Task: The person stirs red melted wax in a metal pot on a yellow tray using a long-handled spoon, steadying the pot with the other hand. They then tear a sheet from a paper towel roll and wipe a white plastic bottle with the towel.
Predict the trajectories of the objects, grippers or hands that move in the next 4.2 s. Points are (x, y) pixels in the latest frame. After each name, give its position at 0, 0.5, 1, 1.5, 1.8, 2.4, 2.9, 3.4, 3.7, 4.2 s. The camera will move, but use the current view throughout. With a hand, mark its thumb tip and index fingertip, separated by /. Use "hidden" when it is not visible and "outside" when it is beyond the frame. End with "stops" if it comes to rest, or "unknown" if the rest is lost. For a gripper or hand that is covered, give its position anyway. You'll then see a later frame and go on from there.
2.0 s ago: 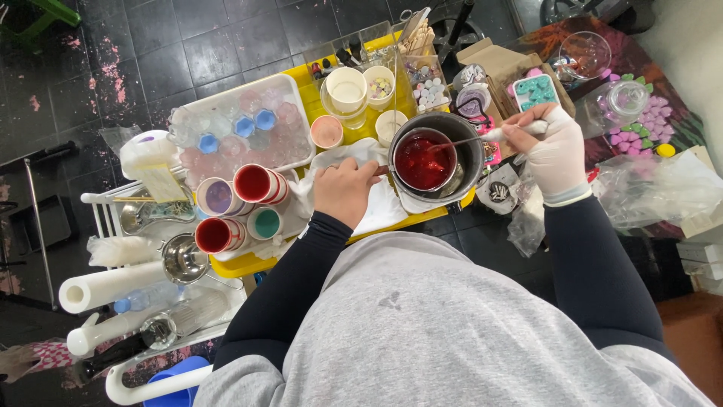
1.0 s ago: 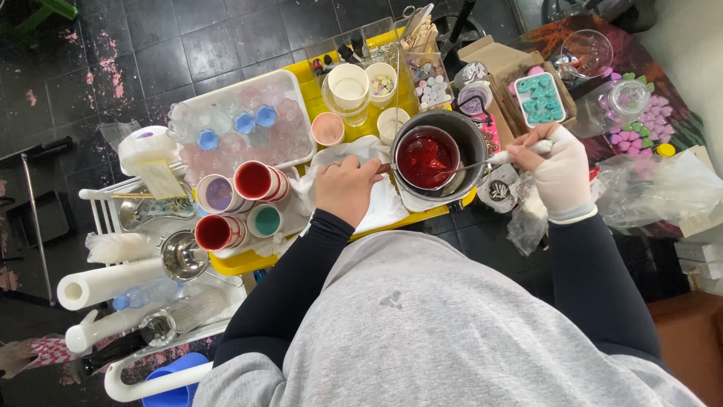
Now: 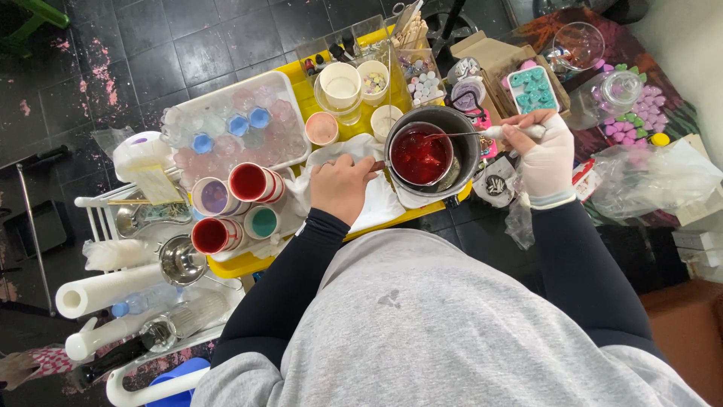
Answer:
long metal spoon with white handle: (483, 132) (487, 143) (476, 148) (464, 165) (457, 137) (433, 122) (422, 145) (429, 155) (450, 159) (459, 129)
right hand: (509, 126)/(522, 123) (505, 146)/(522, 138) (477, 152)/(488, 143) (461, 168)/(466, 157) (448, 125)/(453, 120) (421, 117)/(419, 109) (415, 157)/(407, 147) (427, 172)/(424, 163) (464, 185)/(451, 177) (469, 126)/(469, 118)

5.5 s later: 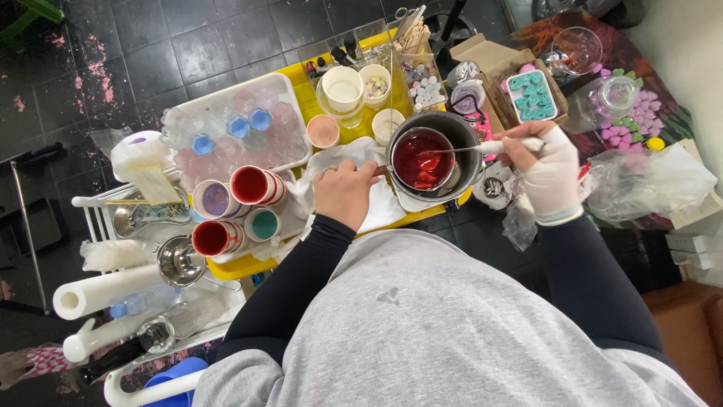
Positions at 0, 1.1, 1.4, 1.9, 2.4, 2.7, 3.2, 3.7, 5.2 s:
long metal spoon with white handle: (479, 148) (470, 147) (478, 146) (471, 163) (460, 167) (456, 159) (458, 172) (460, 176) (448, 169)
right hand: (508, 139)/(513, 132) (487, 149)/(497, 135) (498, 151)/(507, 141) (492, 160)/(503, 153) (466, 173)/(471, 170) (471, 161)/(474, 157) (467, 184)/(471, 183) (467, 182)/(471, 180) (447, 181)/(450, 172)

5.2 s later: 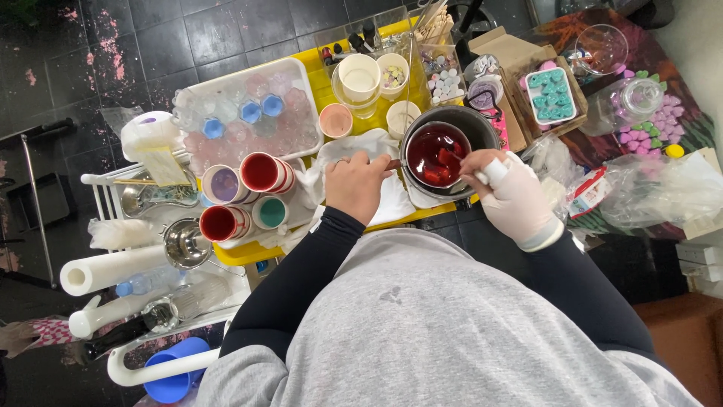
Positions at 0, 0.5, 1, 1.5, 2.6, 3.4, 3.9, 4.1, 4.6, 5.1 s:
long metal spoon with white handle: (465, 166) (449, 182) (466, 189) (472, 168) (503, 129) (497, 139) (492, 151) (491, 127) (496, 152) (491, 155)
right hand: (463, 178)/(467, 169) (453, 190)/(438, 183) (462, 199)/(464, 188) (465, 177)/(469, 166) (543, 121)/(540, 117) (527, 138)/(529, 135) (521, 150)/(522, 147) (521, 111)/(520, 113) (525, 144)/(527, 142) (503, 160)/(508, 154)

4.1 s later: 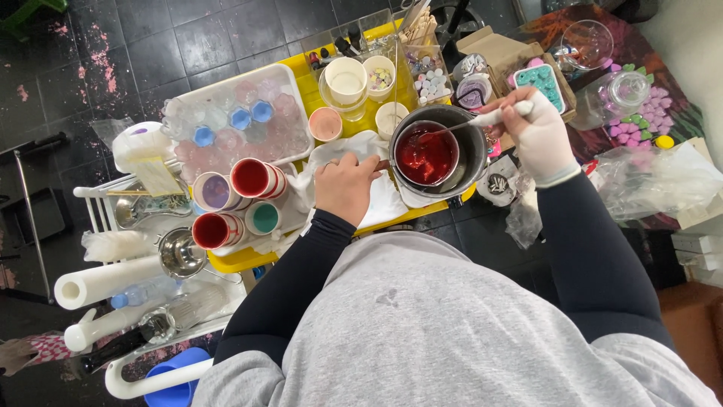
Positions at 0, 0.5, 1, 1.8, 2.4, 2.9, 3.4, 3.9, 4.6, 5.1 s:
long metal spoon with white handle: (474, 122) (480, 146) (474, 149) (471, 148) (465, 148) (465, 150) (461, 153) (460, 151) (452, 169) (452, 169)
left hand: (378, 173)/(375, 165) (378, 172)/(375, 165) (380, 173)/(375, 166) (379, 171)/(374, 165) (378, 175)/(375, 165) (381, 175)/(379, 154) (381, 174)/(378, 153) (377, 173)/(360, 139) (345, 218)/(327, 202) (278, 247)/(269, 236)
right hand: (505, 105)/(503, 107) (509, 138)/(511, 136) (488, 154)/(492, 148) (482, 157)/(486, 152) (490, 154)/(501, 140) (488, 148)/(499, 129) (481, 155)/(494, 134) (475, 156)/(493, 117) (513, 119)/(517, 131) (404, 183)/(410, 185)

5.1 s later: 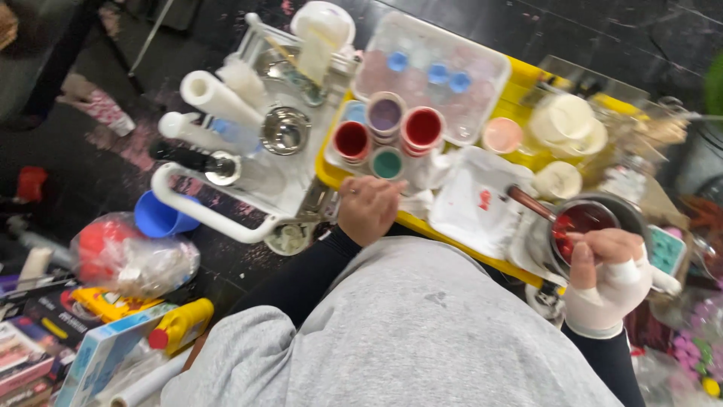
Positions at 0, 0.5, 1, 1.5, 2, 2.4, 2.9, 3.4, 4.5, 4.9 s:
white paper towel roll: (221, 103) (221, 103) (219, 103) (184, 104) (318, 148) (363, 149) (317, 161) (266, 148) (318, 173) (284, 156)
white paper towel sheet: hidden hidden hidden hidden hidden hidden (403, 190) (338, 200) (353, 227) (341, 208)
left hand: (397, 197)/(402, 183) (230, 106)/(192, 76) (226, 107)/(196, 73) (120, 122)/(29, 33) (270, 97)/(314, 69) (345, 153)/(365, 127) (283, 130)/(342, 132) (259, 127)/(315, 113) (311, 149)/(349, 72) (267, 135)/(293, 38)
right hand: (582, 241)/(585, 247) (439, 226)/(439, 226) (426, 239)/(428, 235) (427, 214)/(422, 211) (350, 184)/(335, 165) (400, 194)/(388, 191) (478, 213)/(456, 192) (394, 211)/(412, 183) (359, 178)/(369, 169) (332, 196)/(345, 167)

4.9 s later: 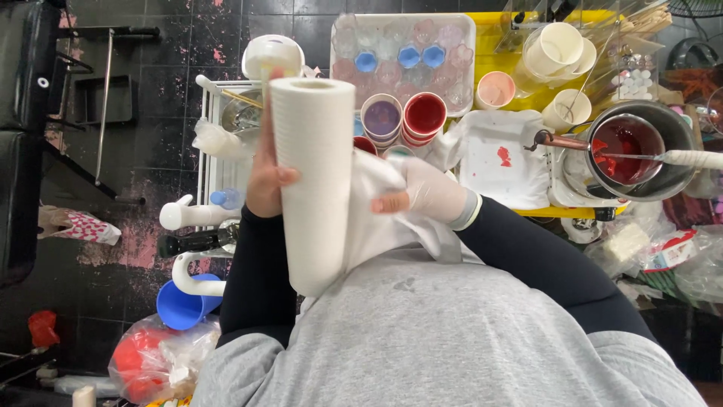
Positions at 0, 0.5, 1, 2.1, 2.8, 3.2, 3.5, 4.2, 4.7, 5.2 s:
white paper towel roll: (314, 187) (334, 182) (299, 170) (151, 171) (175, 152) (201, 155) (215, 162) (214, 167) stops
white paper towel sheet: (382, 215) (380, 215) (379, 208) (474, 209) (494, 186) (502, 189) (494, 183) (477, 184) (534, 159) (531, 166)
left hand: (296, 172)/(277, 69) (328, 194)/(318, 134) (299, 179)/(275, 130) (126, 189)/(147, 149) (199, 156)/(103, 151) (217, 155)/(152, 149) (229, 166)/(174, 149) (291, 131)/(257, 106) (476, 184)/(469, 145) (487, 167)/(489, 170)
right hand: (371, 206)/(367, 174) (351, 224)/(351, 194) (361, 217)/(363, 210) (494, 202)/(500, 211) (499, 190)/(508, 183) (514, 195)/(523, 192) (505, 191)/(515, 183) (511, 185)/(506, 149) (612, 151)/(564, 114) (607, 143)/(571, 124)

